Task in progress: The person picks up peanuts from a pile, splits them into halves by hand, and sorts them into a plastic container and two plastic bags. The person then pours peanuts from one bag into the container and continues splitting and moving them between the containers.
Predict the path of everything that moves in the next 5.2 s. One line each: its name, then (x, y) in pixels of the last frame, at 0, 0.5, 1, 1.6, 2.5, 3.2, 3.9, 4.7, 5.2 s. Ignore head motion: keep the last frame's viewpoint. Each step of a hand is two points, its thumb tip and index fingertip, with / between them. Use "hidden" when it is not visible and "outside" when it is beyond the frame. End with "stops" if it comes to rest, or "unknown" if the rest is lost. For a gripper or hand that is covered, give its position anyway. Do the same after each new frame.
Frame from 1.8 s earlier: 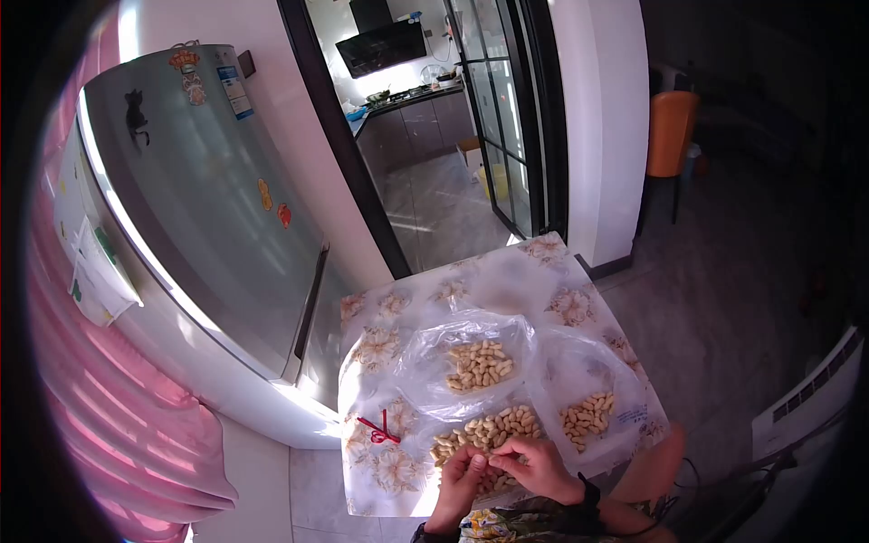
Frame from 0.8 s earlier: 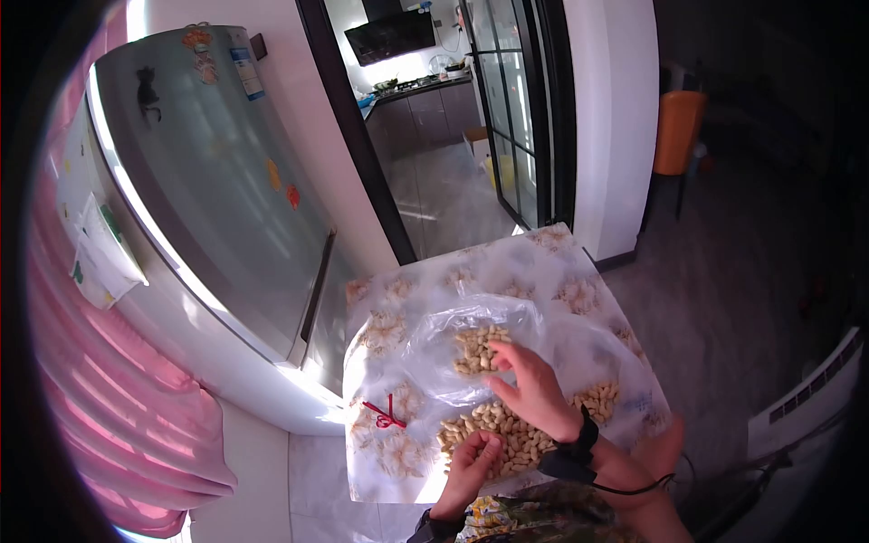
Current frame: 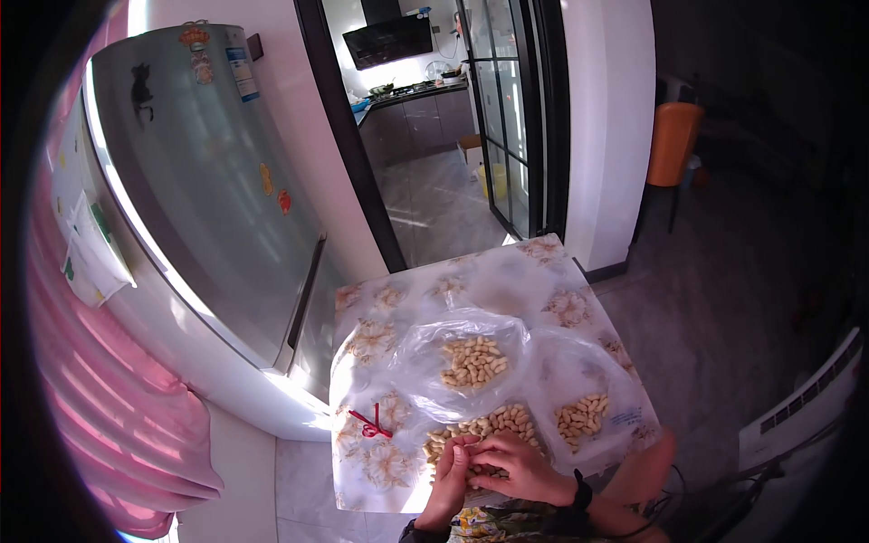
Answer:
peanut in shell: hidden hidden (482, 450) (483, 451) (485, 450) (488, 454) (488, 448) (491, 428) hidden
left hand: (455, 443)/(475, 440) (462, 443)/(482, 441) (473, 445)/(487, 449) (476, 448)/(480, 449) (494, 457)/(492, 452) (481, 453)/(487, 455) (482, 449)/(489, 450) stops
right hand: (474, 481)/(473, 462) (477, 486)/(477, 468) (488, 460)/(491, 452) (490, 459)/(493, 449) (491, 456)/(493, 446) (489, 460)/(496, 451) (493, 456)/(494, 444) (498, 435)/(495, 422) (475, 417)/(471, 396)

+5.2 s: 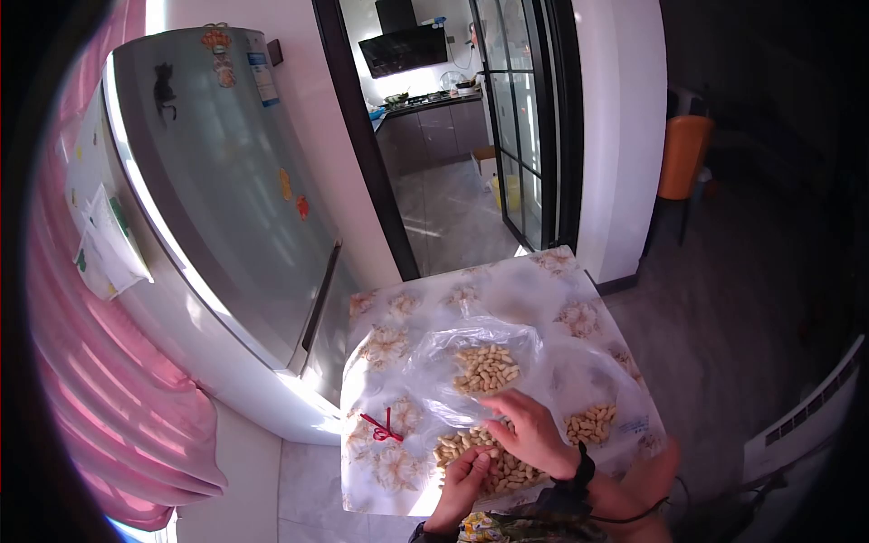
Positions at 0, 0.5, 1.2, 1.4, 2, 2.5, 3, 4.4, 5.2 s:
peanut in shell: hidden (493, 455) (492, 456) (492, 457) (496, 457) (494, 456) (497, 453) (500, 452) (491, 406)
right hand: (488, 421)/(485, 401) (498, 461)/(496, 449) (499, 462)/(505, 455) (500, 462)/(505, 455) (502, 459)/(514, 460) (500, 460)/(514, 462) (500, 460)/(505, 451) (505, 458)/(505, 446) (493, 415)/(495, 397)

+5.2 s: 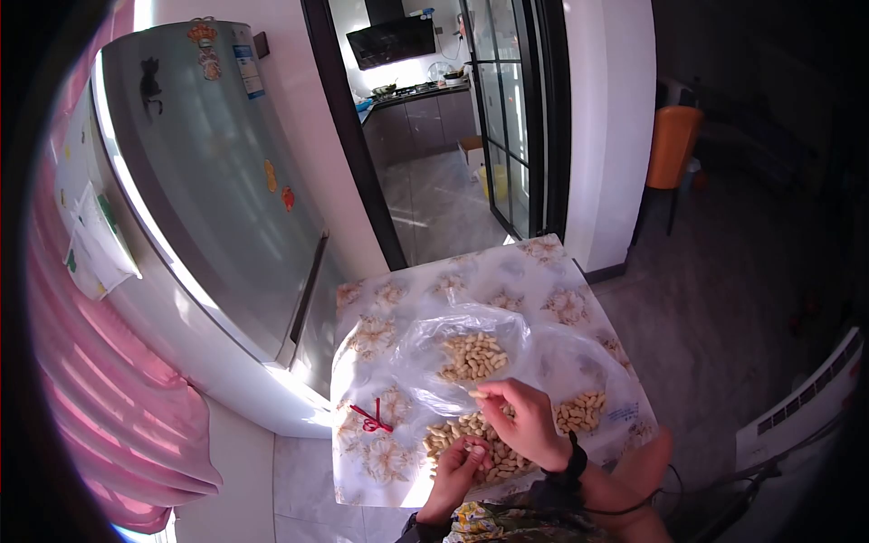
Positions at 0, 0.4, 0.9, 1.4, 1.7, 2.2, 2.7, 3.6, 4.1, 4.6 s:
peanut in shell: hidden hidden (476, 445) (476, 444) (481, 444) (481, 446) (481, 445) (486, 443) (486, 441) (510, 425)
left hand: (481, 446)/(487, 446) (483, 447)/(491, 457) (477, 446)/(492, 462) (477, 446)/(493, 463) (474, 444)/(492, 463) (471, 442)/(488, 461) (469, 444)/(488, 459) (476, 441)/(486, 452) stops
right hand: (480, 403)/(482, 385) (478, 442)/(469, 434) (487, 447)/(470, 435) (487, 445)/(473, 434) (487, 448)/(485, 441) (488, 448)/(490, 442) stops

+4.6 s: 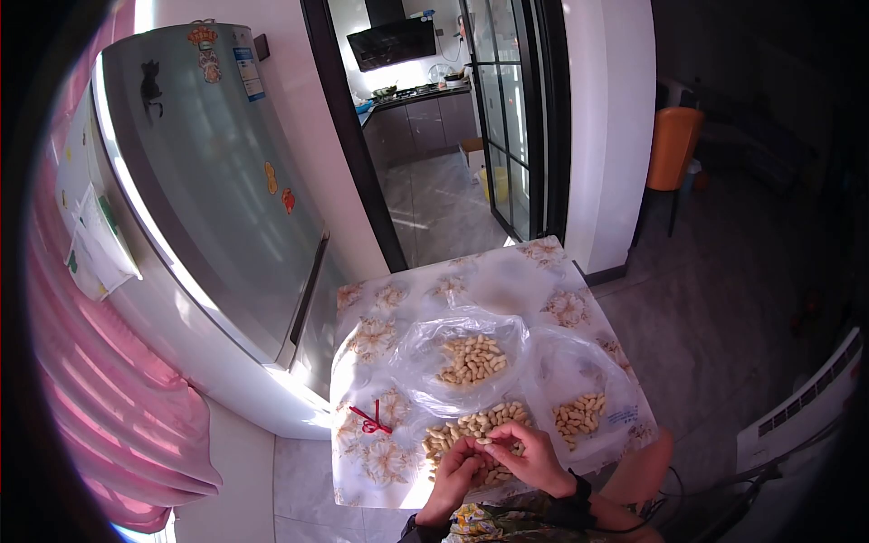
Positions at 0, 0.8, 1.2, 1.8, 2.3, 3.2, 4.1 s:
peanut in shell: (509, 427) (549, 397) hidden hidden hidden hidden hidden
left hand: (480, 455)/(485, 449) (488, 456)/(487, 451) (483, 449)/(485, 447) (464, 439)/(474, 440) stops

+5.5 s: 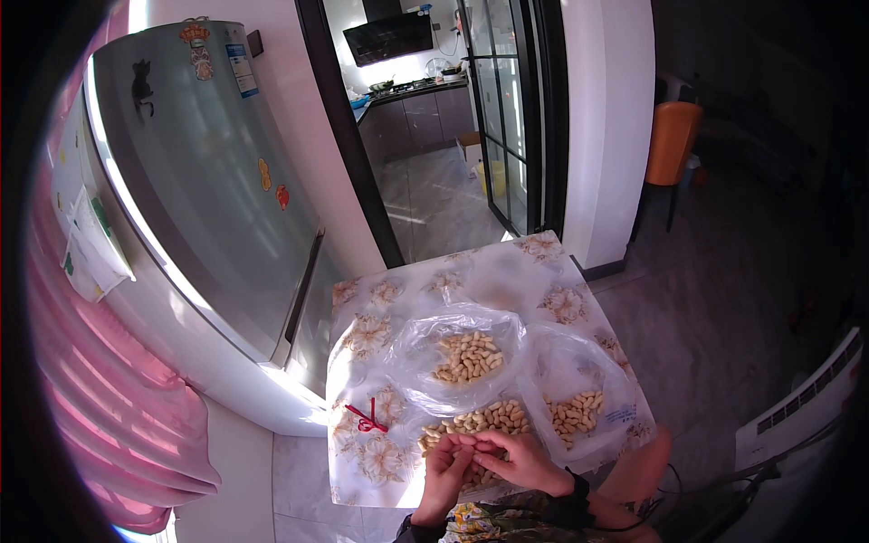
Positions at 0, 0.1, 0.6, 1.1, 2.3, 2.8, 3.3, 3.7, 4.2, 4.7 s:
peanut in shell: (472, 447) (473, 447) (473, 449) (473, 449) (471, 450) (472, 450) (475, 448) (475, 449) (497, 421) (476, 367)
left hand: (468, 445)/(472, 441) (469, 445)/(473, 442) (469, 448)/(474, 441) (469, 442)/(474, 441) (468, 447)/(470, 436) (467, 446)/(473, 433) (470, 445)/(475, 439) (469, 446)/(473, 443) (467, 446)/(471, 442) (432, 447)/(438, 445)
right hand: (478, 458)/(474, 436) (478, 457)/(474, 436) (477, 457)/(474, 437) (478, 456)/(475, 437) (479, 459)/(473, 441) (478, 457)/(474, 443) (479, 456)/(482, 447) (479, 456)/(483, 447) (498, 428)/(501, 418) (479, 381)/(484, 366)

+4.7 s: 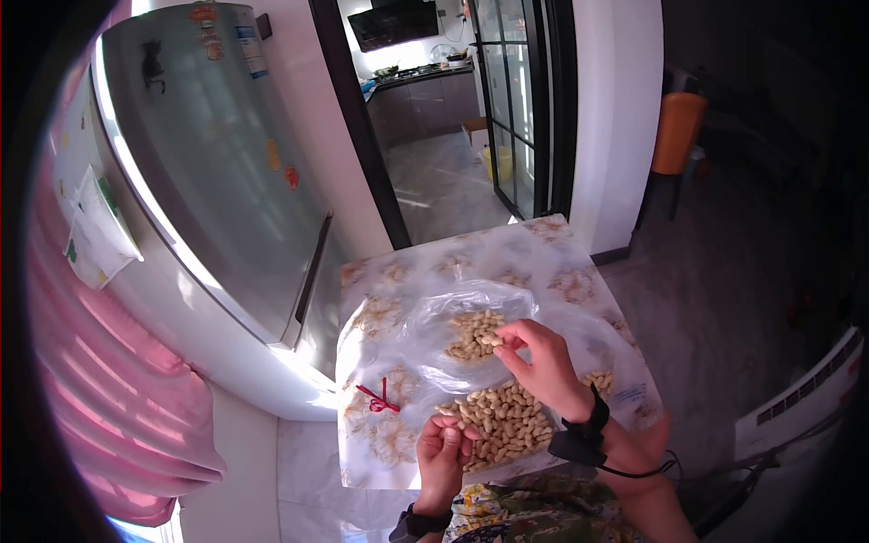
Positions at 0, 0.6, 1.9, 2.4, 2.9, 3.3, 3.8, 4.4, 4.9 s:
clear plastic container of peanuts: (493, 425) (493, 425) (493, 425) (493, 425) (493, 425) (493, 425) (484, 397) (476, 376) (472, 357)
clear plastic bag of peanuts: (474, 334) (474, 334) (474, 334) (474, 334) (474, 334) (474, 334) (470, 313) (464, 294) (465, 280)
plastic bag with blue print holding peanuts: (587, 379) (587, 379) (587, 379) (587, 379) (587, 379) (587, 379) (587, 371) (585, 362) (581, 358)
peanut in shell: hidden (496, 440) (492, 423) (494, 421) (502, 418) (505, 422) (497, 386) (491, 356) (485, 356)
left hand: (449, 423)/(455, 422) (496, 443)/(492, 437) (483, 426)/(488, 417) (487, 425)/(486, 416) (475, 427)/(477, 417) (449, 435)/(452, 428) (453, 406)/(458, 398) (444, 373)/(444, 365) (459, 378)/(461, 372)
right hand: (498, 354)/(504, 339) (501, 441)/(505, 433) (501, 424)/(503, 418) (502, 424)/(503, 417) (505, 425)/(509, 416) (510, 431)/(514, 422) (503, 396)/(507, 388) (495, 364)/(499, 358) (490, 363)/(493, 359)

